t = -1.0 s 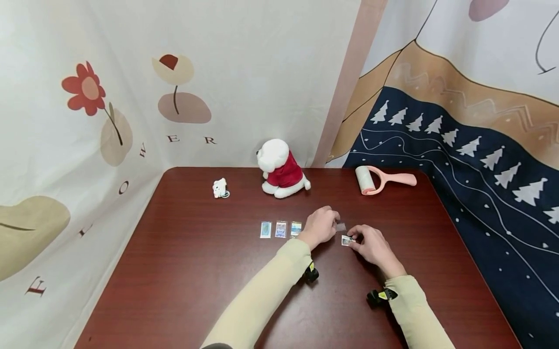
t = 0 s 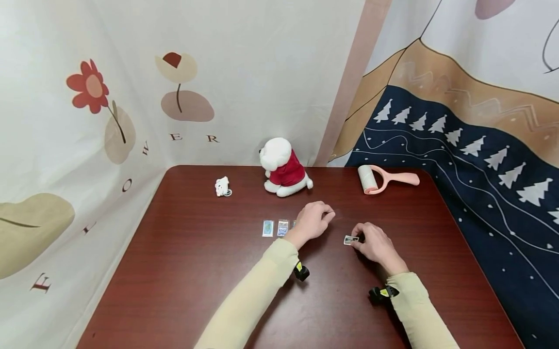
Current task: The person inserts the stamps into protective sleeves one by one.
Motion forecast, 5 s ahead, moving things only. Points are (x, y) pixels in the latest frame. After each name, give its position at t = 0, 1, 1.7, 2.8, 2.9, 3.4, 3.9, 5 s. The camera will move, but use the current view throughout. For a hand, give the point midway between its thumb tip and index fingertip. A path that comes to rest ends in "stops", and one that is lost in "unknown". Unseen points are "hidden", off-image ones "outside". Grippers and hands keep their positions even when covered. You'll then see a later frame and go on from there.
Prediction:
white-bordered stamp with dark picture: (351, 240) (341, 226) (333, 217) (329, 214) (329, 214) (328, 219) stops
clear plastic stamp sleeve: (332, 216) (315, 221) (317, 221) stops
left hand: (327, 215) (310, 218) (309, 220) stops
right hand: (345, 242) (337, 225) (331, 217) (327, 213) (327, 213) (324, 217) stops

